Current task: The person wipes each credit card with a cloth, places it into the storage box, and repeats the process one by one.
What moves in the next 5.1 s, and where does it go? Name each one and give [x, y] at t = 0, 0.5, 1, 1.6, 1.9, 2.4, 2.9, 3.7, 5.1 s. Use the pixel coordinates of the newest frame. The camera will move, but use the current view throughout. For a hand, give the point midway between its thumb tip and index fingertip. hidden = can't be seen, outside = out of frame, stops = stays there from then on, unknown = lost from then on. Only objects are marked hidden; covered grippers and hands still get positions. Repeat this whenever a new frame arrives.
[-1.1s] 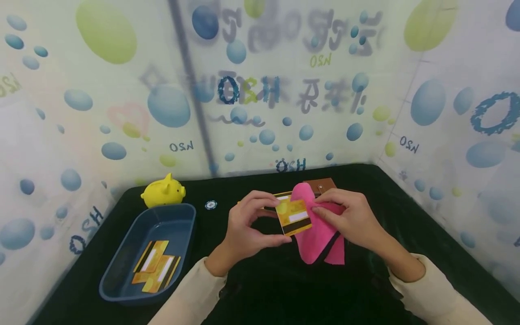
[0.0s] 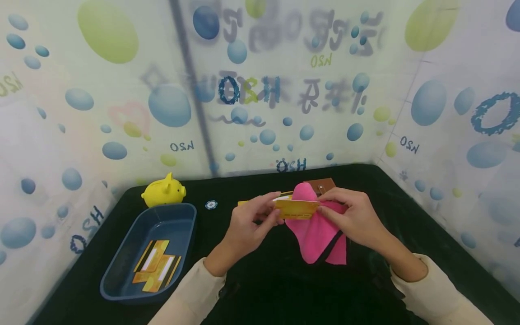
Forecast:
pink cloth: [317, 230] [318, 229] [321, 226] [322, 228] [320, 226] [318, 225] [314, 229] [312, 235] [307, 237]
gold credit card: [297, 209] [294, 209] [292, 210] [291, 210] [287, 210] [284, 207] [286, 211] [286, 215] [286, 223]
left hand: [277, 207] [277, 206] [276, 212] [275, 211] [273, 212] [273, 207] [280, 214] [281, 218] [284, 226]
right hand: [313, 207] [312, 206] [316, 203] [316, 205] [317, 203] [314, 201] [303, 209] [300, 212] [291, 216]

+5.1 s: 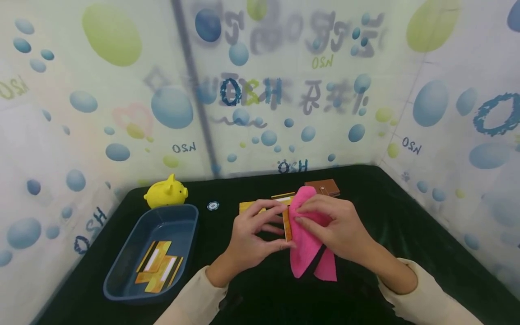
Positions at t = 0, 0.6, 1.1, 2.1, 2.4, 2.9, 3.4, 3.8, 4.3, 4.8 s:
pink cloth: [308, 237] [311, 235] [310, 235] [310, 228] stops
gold credit card: [288, 224] [287, 225] [285, 223] [251, 198] [211, 193] [179, 198] [170, 204] [171, 218] [172, 236] [172, 236]
left hand: [286, 227] [283, 230] [276, 230] [237, 208] [197, 201] [166, 204] [156, 208] [150, 210] [179, 209] [223, 202]
right hand: [292, 217] [296, 216] [299, 212] [307, 207] stops

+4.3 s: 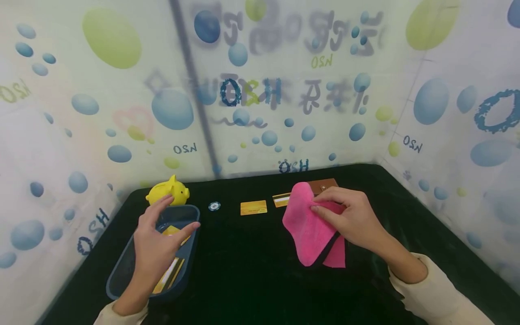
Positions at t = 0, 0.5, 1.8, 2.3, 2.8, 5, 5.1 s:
gold credit card: [253, 208] [253, 208] [253, 208] [255, 206] [254, 206] [275, 198] [277, 200]
left hand: [180, 209] [223, 202] [243, 200] [242, 205] [240, 207] [261, 198] [263, 198]

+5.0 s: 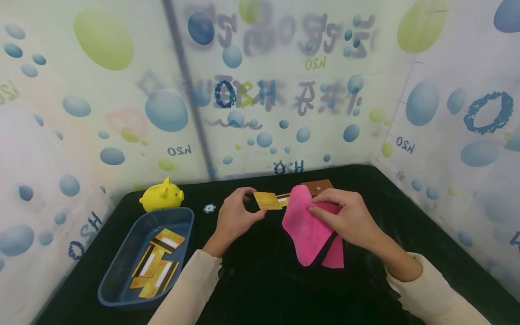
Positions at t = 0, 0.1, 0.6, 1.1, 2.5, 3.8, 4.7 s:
pink cloth: [310, 228] [310, 228] [307, 230] [304, 232] [301, 239] [304, 236] [301, 233]
gold credit card: [267, 200] [268, 202] [273, 206] [275, 212] [283, 225] [279, 220] [276, 210]
left hand: [256, 200] [258, 200] [266, 206] [272, 212] [281, 228] [263, 229] [256, 212]
right hand: [305, 207] [306, 207] [303, 208] [298, 211] [286, 217] [295, 212] [296, 211]

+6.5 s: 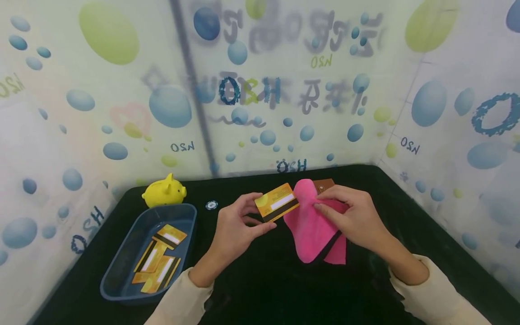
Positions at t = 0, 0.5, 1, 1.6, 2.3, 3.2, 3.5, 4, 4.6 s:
pink cloth: [313, 227] [312, 230] [306, 235] [300, 234] [299, 243] [303, 242] [304, 240] [302, 239] [304, 227]
gold credit card: [277, 203] [281, 211] [279, 211] [276, 215] [281, 225] [283, 229] [284, 229] [281, 229] [233, 199]
left hand: [265, 211] [272, 216] [272, 213] [275, 218] [280, 227] [281, 235] [279, 238] [270, 241] [214, 211]
right hand: [311, 205] [304, 208] [298, 213] [293, 213] [284, 222] [288, 221] [290, 219] [291, 215] [303, 207]

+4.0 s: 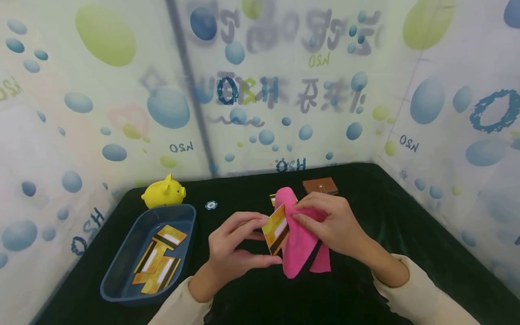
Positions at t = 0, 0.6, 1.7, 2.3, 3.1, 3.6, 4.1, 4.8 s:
pink cloth: [300, 238] [302, 227] [313, 225] [316, 225] [318, 223] [321, 223] [323, 222] [330, 222]
gold credit card: [275, 229] [227, 201] [161, 200] [155, 277] stops
left hand: [267, 241] [212, 211] [147, 205] [182, 208] [245, 205] [259, 201] [264, 196] [265, 195]
right hand: [289, 215] [301, 207] [312, 204] [314, 204] [317, 202] [320, 201] [322, 199] [328, 199]

